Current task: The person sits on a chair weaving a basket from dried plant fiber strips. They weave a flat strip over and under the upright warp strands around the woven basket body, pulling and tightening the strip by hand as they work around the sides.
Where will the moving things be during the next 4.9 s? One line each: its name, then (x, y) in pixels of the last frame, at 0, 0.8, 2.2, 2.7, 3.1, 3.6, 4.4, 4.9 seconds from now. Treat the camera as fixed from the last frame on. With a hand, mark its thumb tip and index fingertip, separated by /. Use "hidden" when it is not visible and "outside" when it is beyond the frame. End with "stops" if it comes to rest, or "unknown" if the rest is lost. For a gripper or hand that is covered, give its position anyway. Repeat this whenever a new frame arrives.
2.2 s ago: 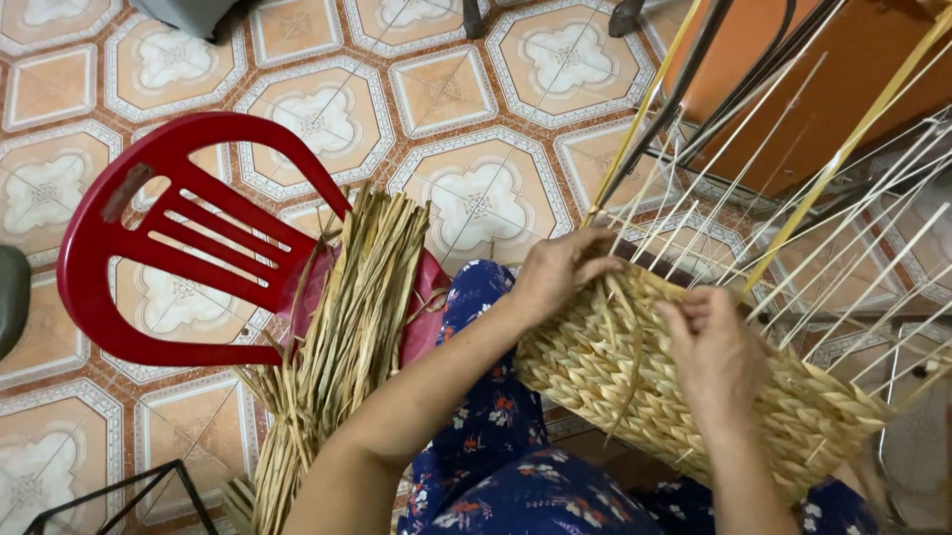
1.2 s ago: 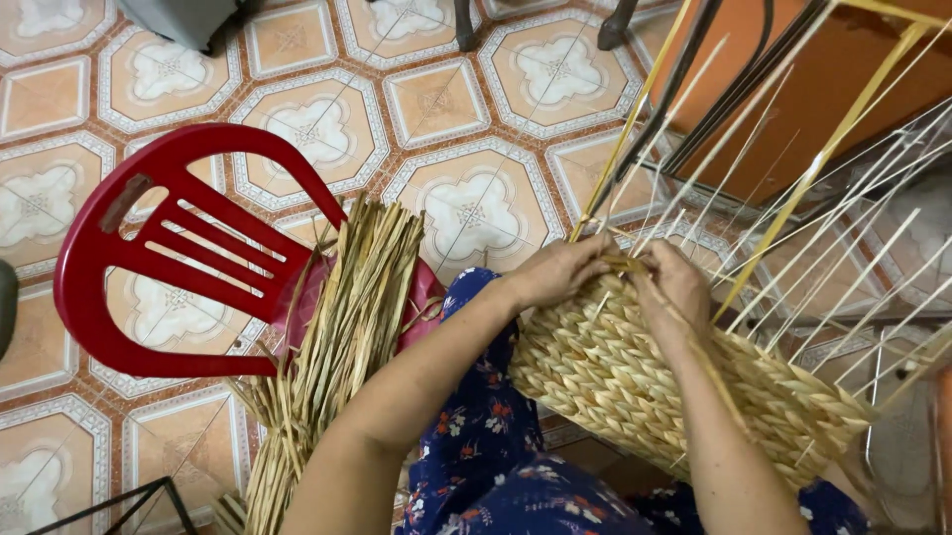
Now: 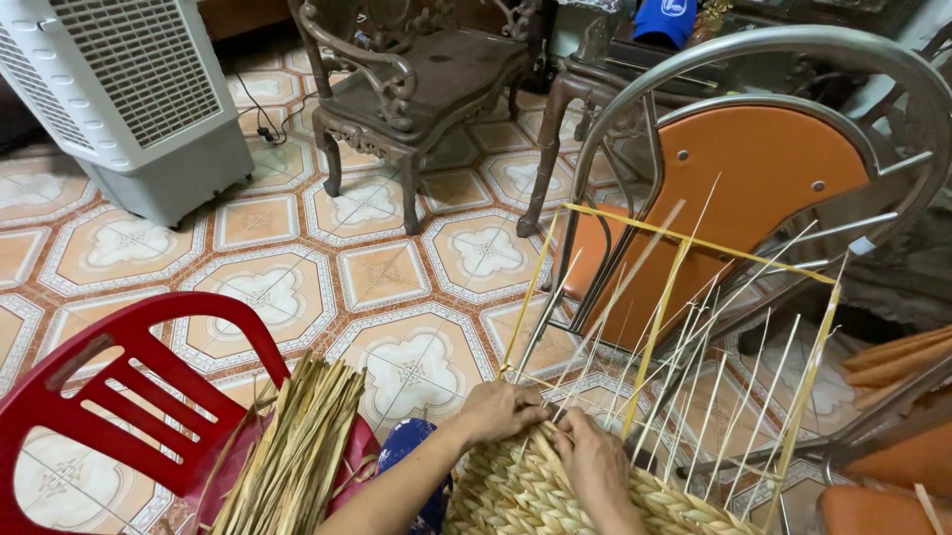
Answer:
woven basket with yellow frame: (610, 453) (625, 473) (631, 486) (632, 491) (631, 486) (634, 480) stops
dried fiber weaving strip: (556, 440) (557, 437) (608, 456) (648, 488) (600, 444) (658, 440) (595, 463) (592, 457)
left hand: (547, 413)/(543, 413) (555, 397)/(551, 394) (575, 407)/(574, 413) (574, 411)/(569, 391) (579, 435)/(584, 430) (578, 428)/(577, 421) (592, 413)/(591, 420) (591, 424)/(591, 429)
right hand: (556, 433)/(565, 433) (563, 460)/(571, 449) (627, 479)/(640, 489) (552, 457)/(584, 445) (591, 447)/(596, 439) (596, 426)/(596, 420) (612, 449)/(627, 462) (607, 485)/(615, 474)

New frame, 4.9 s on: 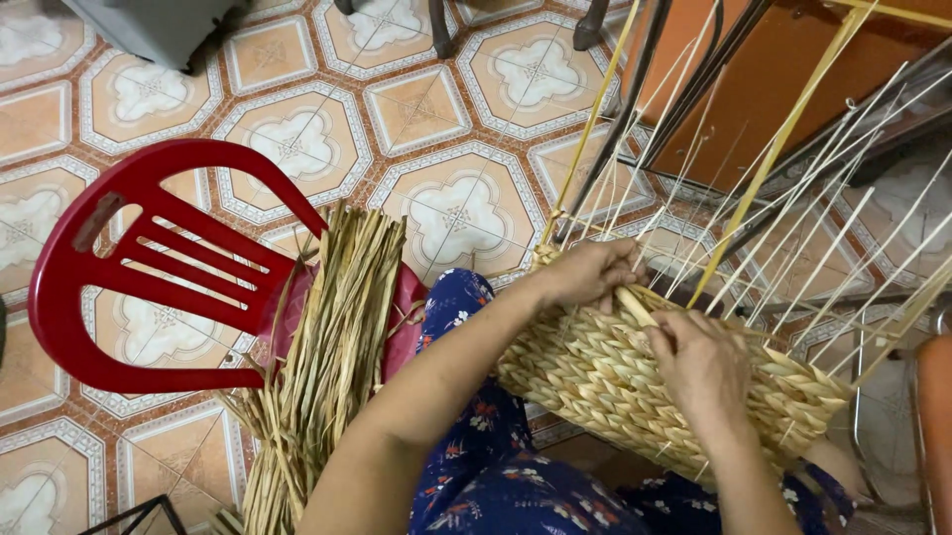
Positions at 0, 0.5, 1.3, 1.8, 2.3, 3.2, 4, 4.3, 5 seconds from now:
dried fiber weaving strip: (637, 308) (750, 288) (688, 316) (679, 314) (714, 280) (681, 331) (685, 326) (685, 323) (702, 323)
left hand: (639, 274)/(638, 279) (641, 286)/(633, 281) (660, 277)/(649, 285) (649, 277)/(650, 280) (664, 288)/(654, 285) (649, 265)/(660, 253) (538, 252)/(550, 249) (543, 252)/(553, 252) (352, 283)/(344, 282)
right hand: (651, 334)/(661, 323) (666, 302)/(667, 293) (707, 335)/(724, 342) (664, 347)/(677, 340) (682, 299)/(684, 294) (700, 325)/(716, 334) (703, 320)/(721, 329) (706, 321)/(721, 332) (727, 321)/(738, 328)

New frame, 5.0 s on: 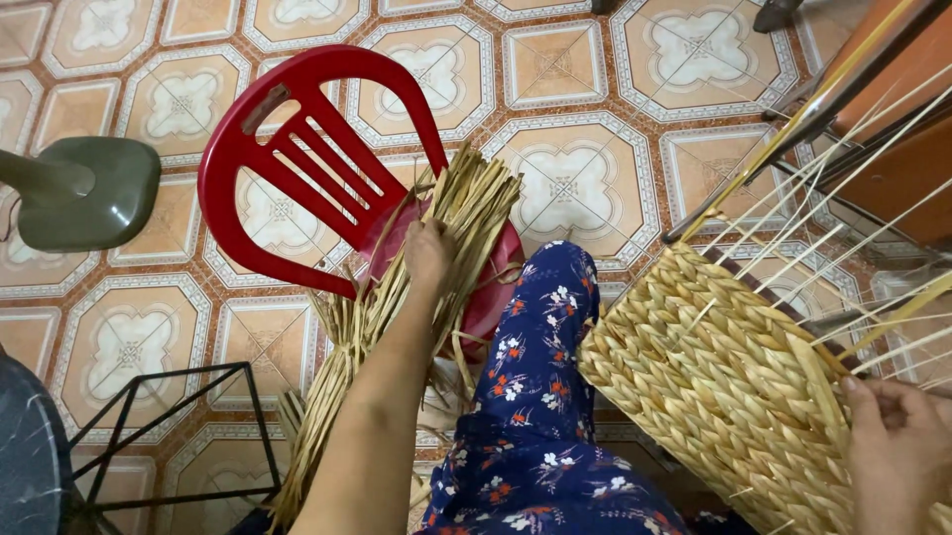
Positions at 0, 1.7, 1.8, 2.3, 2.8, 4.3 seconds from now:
woven basket with yellow frame: (773, 372) (798, 388) (799, 390) (809, 387) (807, 390) (796, 378)
dried fiber weaving strip: (821, 383) (845, 461) (833, 439) (813, 416) (828, 371) (796, 435)
pale dried fiber strip: (399, 297) hidden (920, 432) (659, 434) (942, 506) outside
left hand: (448, 230)/(440, 226) (809, 330)/(804, 321) (809, 334)/(802, 328) (795, 355)/(796, 349) (809, 326)/(816, 311) (807, 335)/(796, 337)

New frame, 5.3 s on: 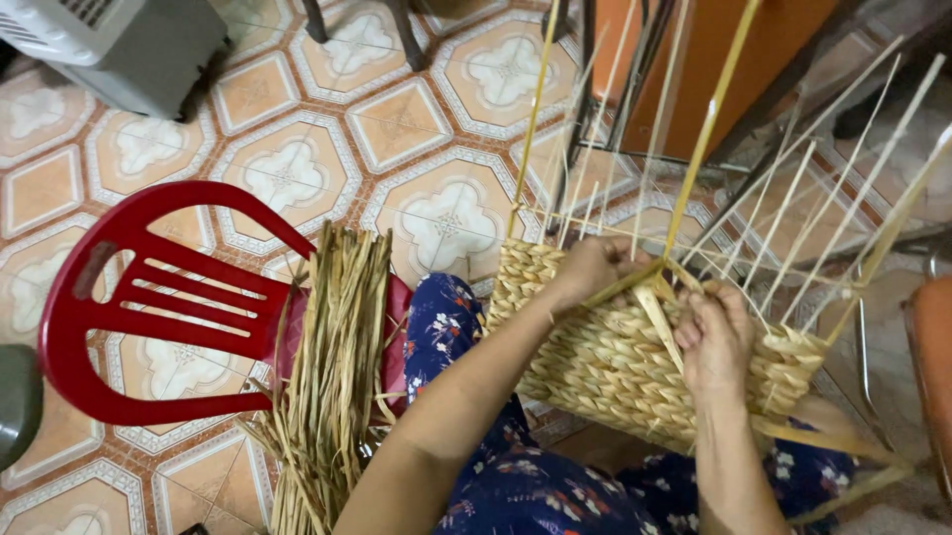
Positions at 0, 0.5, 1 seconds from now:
woven basket with yellow frame: (657, 309) (655, 314) (638, 309)
pale dried fiber strip: (811, 438) (689, 283) (702, 308)
right hand: (700, 292)/(699, 290) (734, 306)/(727, 309) (752, 323)/(745, 313)

